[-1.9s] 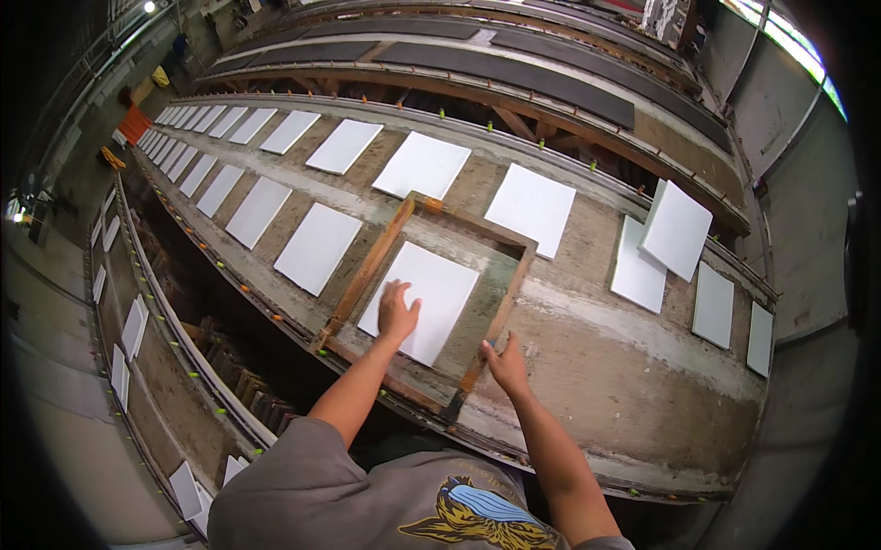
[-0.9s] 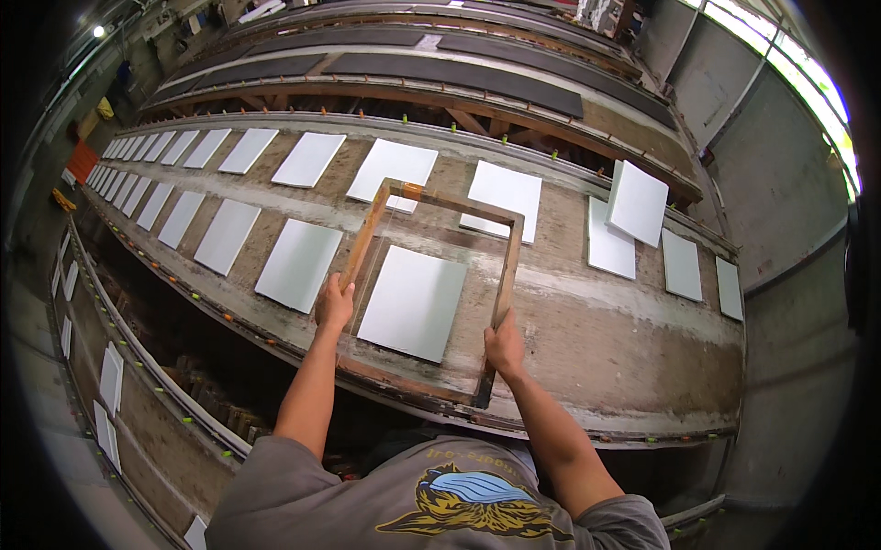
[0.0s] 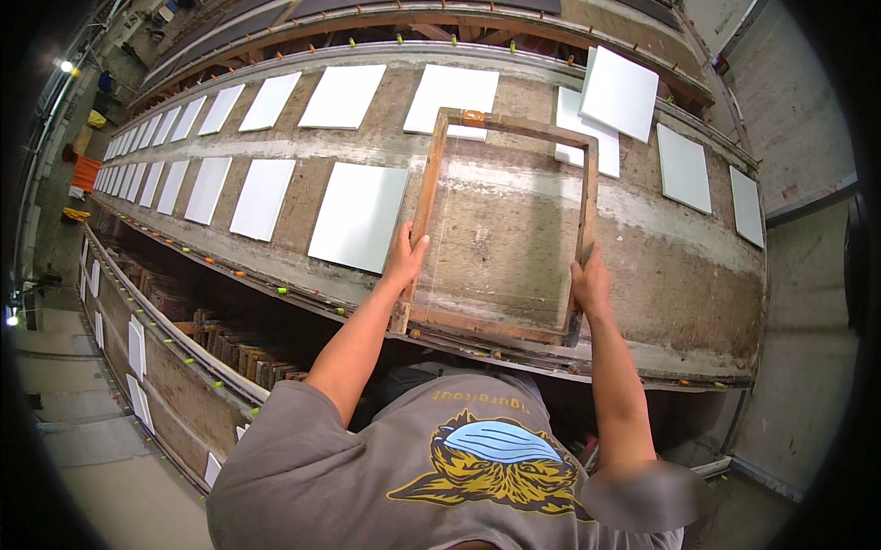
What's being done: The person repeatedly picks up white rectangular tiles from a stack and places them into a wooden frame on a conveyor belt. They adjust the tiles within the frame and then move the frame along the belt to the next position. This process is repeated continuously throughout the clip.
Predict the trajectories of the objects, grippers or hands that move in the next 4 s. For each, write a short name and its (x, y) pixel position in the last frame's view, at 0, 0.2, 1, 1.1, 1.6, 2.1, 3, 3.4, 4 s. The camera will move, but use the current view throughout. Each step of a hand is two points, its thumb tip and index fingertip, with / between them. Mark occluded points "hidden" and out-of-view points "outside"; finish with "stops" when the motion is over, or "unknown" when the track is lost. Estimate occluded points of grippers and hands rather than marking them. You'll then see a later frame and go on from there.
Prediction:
left hand: (426, 235)/(412, 221) (428, 244)/(413, 230) (432, 248)/(419, 232) (433, 247)/(419, 232) (432, 260)/(417, 237) (433, 267)/(419, 238) (548, 201)/(531, 167) (561, 205)/(545, 173) (549, 196)/(537, 170)
right hand: (576, 263)/(598, 241) (575, 268)/(596, 246) (575, 279)/(598, 258) (575, 280)/(599, 260) (574, 275)/(602, 253) (575, 277)/(600, 254) (605, 179)/(626, 179) (629, 142)/(641, 156) (654, 133)/(656, 141)

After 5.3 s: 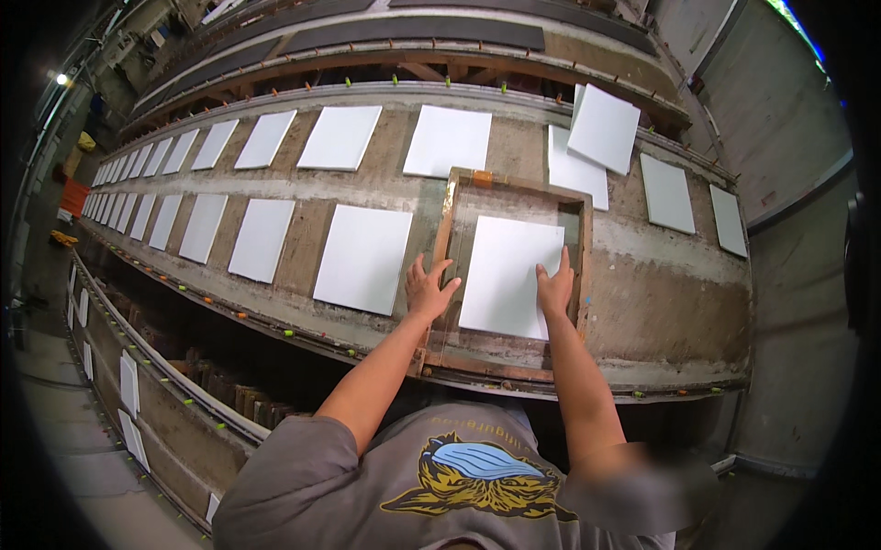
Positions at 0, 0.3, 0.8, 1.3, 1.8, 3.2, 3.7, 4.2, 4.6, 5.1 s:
left hand: (458, 280)/(448, 261) (458, 289)/(448, 282) (458, 294)/(446, 286) (458, 293)/(448, 287) (457, 293)/(448, 285) (497, 289)/(488, 261) (508, 300)/(488, 262) (501, 292)/(488, 259) stops
right hand: (540, 268)/(567, 248) (531, 268)/(558, 250) (523, 277)/(550, 257) (529, 283)/(547, 269) (529, 282)/(547, 270) (508, 287)/(527, 265) (519, 230)/(526, 228) (513, 250)/(517, 263) (508, 298)/(517, 314) (515, 269)/(521, 286)

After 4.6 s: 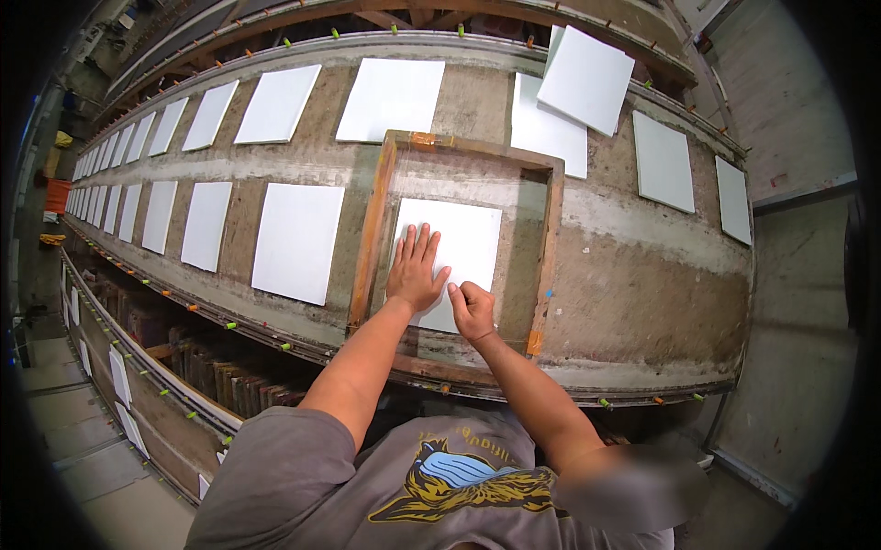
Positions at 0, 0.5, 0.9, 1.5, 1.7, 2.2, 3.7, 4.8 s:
right hand: (453, 285)/(464, 303) (465, 249)/(473, 268) (479, 179)/(485, 199) (404, 191)/(414, 205) (395, 184)/(405, 200) (474, 183)/(477, 206) (504, 269)/(516, 275) (542, 291)/(567, 268)

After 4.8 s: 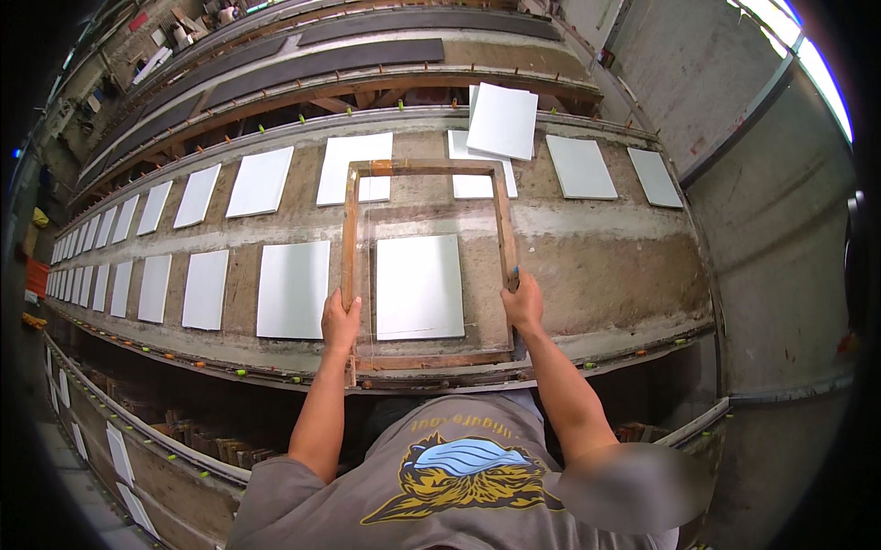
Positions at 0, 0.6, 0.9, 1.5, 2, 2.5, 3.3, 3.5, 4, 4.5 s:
wooden frame: (431, 265) (526, 256) (542, 265) (552, 270) (550, 274) stops
left hand: (357, 299)/(337, 289) (471, 294)/(448, 283) (492, 304)/(466, 296) (498, 306)/(478, 295) (495, 307)/(471, 298) (497, 309)/(470, 301) (490, 310)/(466, 300) (493, 311)/(469, 300) stops
right hand: (505, 291)/(520, 268) (591, 283)/(602, 263) (601, 289)/(612, 269) (608, 294)/(618, 274) stops

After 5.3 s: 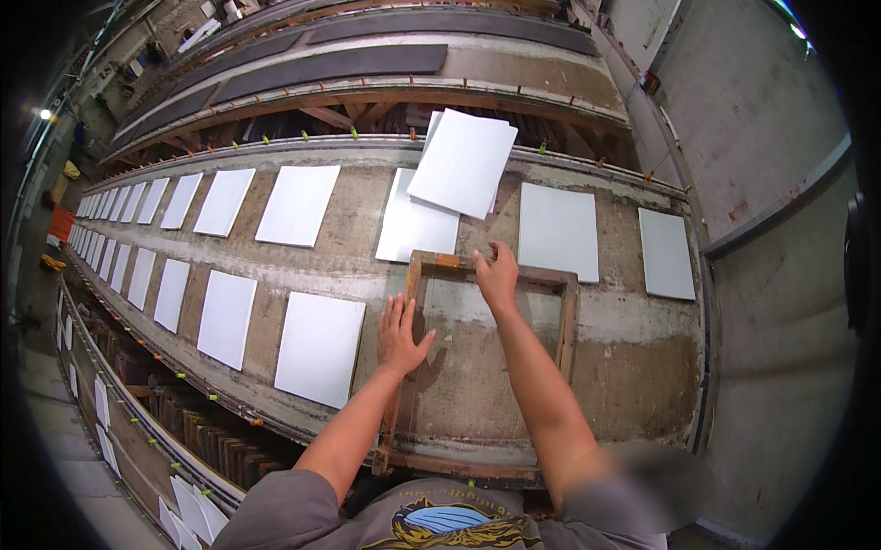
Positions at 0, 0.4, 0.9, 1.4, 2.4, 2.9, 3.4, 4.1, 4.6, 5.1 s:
white rectangular tile: (463, 164) (463, 164) (492, 169) (530, 349) (474, 365) (468, 379) stops
left hand: (432, 332)/(410, 299) (438, 338)/(414, 305) (433, 331)/(413, 304) (404, 301)/(415, 289) (423, 381)/(413, 365) (424, 386)/(415, 381) stops
right hand: (476, 253)/(493, 243) (481, 207)/(490, 214) (548, 208)/(541, 208) (586, 257)/(584, 259) (510, 351)/(526, 335) (504, 361)/(522, 348) (497, 368)/(522, 351) stops

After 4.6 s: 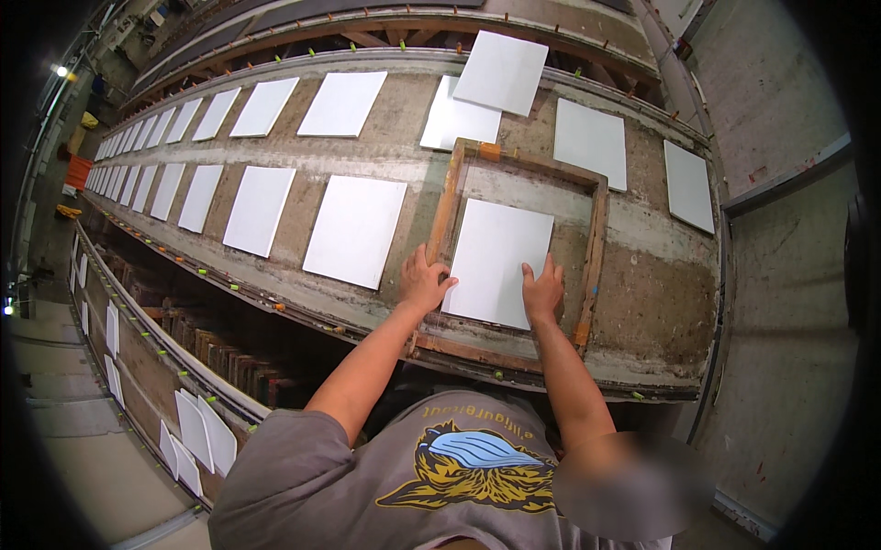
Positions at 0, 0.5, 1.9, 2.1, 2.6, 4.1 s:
left hand: (455, 281)/(445, 273) (455, 280)/(446, 271) (494, 251)/(489, 223) (494, 252)/(487, 223) (495, 253)/(488, 224) (443, 272)/(426, 249)
right hand: (526, 267)/(550, 254) (528, 265)/(553, 253) (502, 258)/(525, 234) (505, 254)/(527, 232) (528, 201)/(532, 218) (580, 302)/(598, 298)

